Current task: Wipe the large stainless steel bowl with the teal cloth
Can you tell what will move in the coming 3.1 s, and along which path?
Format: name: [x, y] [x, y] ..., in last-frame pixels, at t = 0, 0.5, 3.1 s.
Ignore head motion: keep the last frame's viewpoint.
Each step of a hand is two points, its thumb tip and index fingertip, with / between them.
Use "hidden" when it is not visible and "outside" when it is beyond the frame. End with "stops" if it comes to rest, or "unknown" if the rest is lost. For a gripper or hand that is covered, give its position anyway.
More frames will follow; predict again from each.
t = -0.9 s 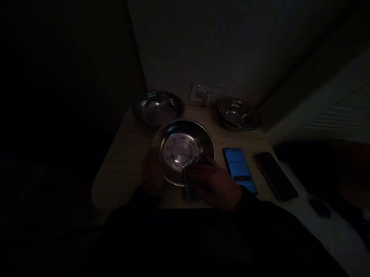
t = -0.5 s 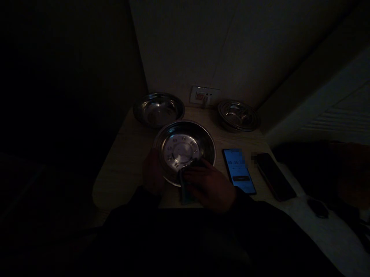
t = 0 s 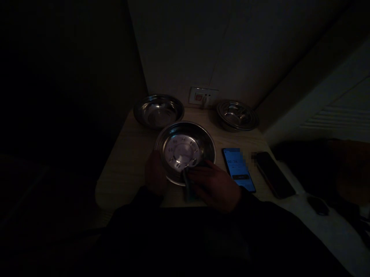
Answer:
teal cloth: [192, 182] [189, 182] [174, 182]
left hand: [160, 151]/[168, 152] [157, 150]/[167, 144] [167, 161]/[165, 156]
right hand: [193, 186]/[185, 181] [187, 186]/[182, 184] [176, 188]/[170, 177]

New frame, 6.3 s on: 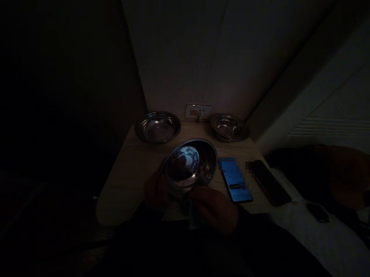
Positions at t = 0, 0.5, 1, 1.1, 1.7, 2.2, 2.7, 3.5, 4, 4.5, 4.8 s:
teal cloth: [196, 206] [206, 187] [200, 189] [200, 188] [201, 186] [201, 184] [201, 184] [202, 182] stops
right hand: [197, 199]/[187, 197] [208, 196]/[200, 187] [198, 192]/[195, 179] [197, 191]/[195, 179] [197, 188]/[194, 177] [198, 185]/[195, 178] [198, 185]/[194, 177] [198, 185]/[195, 178] [198, 183]/[194, 177] stops

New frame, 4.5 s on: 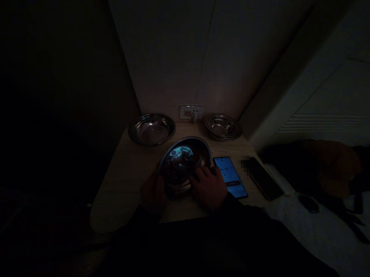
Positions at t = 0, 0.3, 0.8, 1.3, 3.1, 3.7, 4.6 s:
right hand: [194, 183]/[191, 180] [193, 183]/[191, 180] [193, 184]/[188, 173] [202, 192]/[194, 178] [195, 196]/[187, 180] stops

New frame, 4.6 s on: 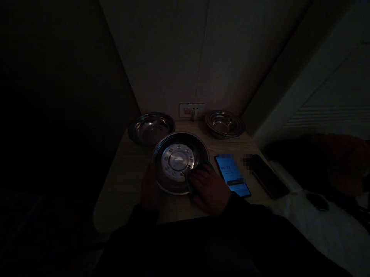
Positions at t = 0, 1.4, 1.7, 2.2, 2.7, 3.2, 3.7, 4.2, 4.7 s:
teal cloth: [195, 178] [195, 181] [194, 181] [188, 182] [171, 182] [194, 180] [202, 178] [181, 180] [170, 170]
right hand: [193, 195]/[186, 179] [191, 196]/[185, 181] [191, 197]/[185, 181] [185, 202]/[177, 184] [168, 199]/[161, 179] [192, 201]/[185, 186] [201, 192]/[192, 180] [179, 193]/[171, 184] [168, 177]/[163, 168]

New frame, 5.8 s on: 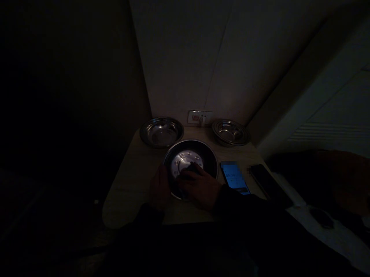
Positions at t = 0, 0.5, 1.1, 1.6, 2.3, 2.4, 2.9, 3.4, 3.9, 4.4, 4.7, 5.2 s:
teal cloth: [186, 175] [188, 164] [181, 170] [188, 165] [186, 161] [179, 166] [210, 187] [237, 179] [208, 189] [199, 193] [176, 191] [176, 190]
left hand: [164, 167]/[171, 166] [164, 167]/[170, 163] [165, 167]/[170, 165] [166, 168]/[172, 164] [166, 167]/[171, 165] [166, 167]/[170, 164] [165, 168]/[169, 163] [164, 166]/[170, 161] [172, 171]/[172, 161] [168, 171]/[172, 164] [165, 168]/[173, 164] [163, 167]/[171, 165]
right hand: [184, 191]/[174, 185] [183, 167]/[178, 157] [180, 183]/[172, 175] [183, 173]/[176, 165] [182, 166]/[175, 156] [178, 171]/[170, 161] [207, 185]/[195, 176] [241, 179]/[234, 165] [206, 197]/[198, 187] [197, 200]/[189, 190] [181, 201]/[174, 183] [178, 201]/[172, 182]

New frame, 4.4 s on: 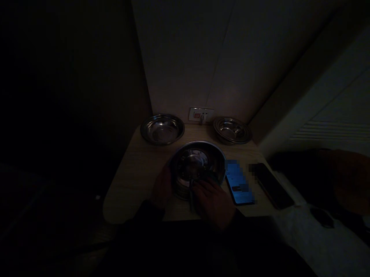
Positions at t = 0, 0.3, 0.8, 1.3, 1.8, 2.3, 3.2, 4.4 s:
large stainless steel bowl: [197, 170] [194, 167] [193, 166] [194, 168] [190, 167] [188, 166] [188, 166] [192, 166]
teal cloth: [198, 191] [176, 188] [176, 188] [189, 192] [202, 188] [217, 190] [205, 189] [184, 201]
left hand: [168, 168]/[172, 162] [165, 165]/[173, 162] [163, 165]/[171, 163] [163, 163]/[172, 162] [161, 162]/[168, 162] [164, 168]/[161, 159] [162, 164]/[170, 158] [162, 164]/[170, 164]
right hand: [197, 197]/[189, 188] [180, 198]/[173, 180] [177, 198]/[171, 179] [188, 196]/[181, 186] [202, 199]/[192, 192] [223, 211]/[209, 202] [205, 202]/[197, 192] [185, 200]/[178, 191]

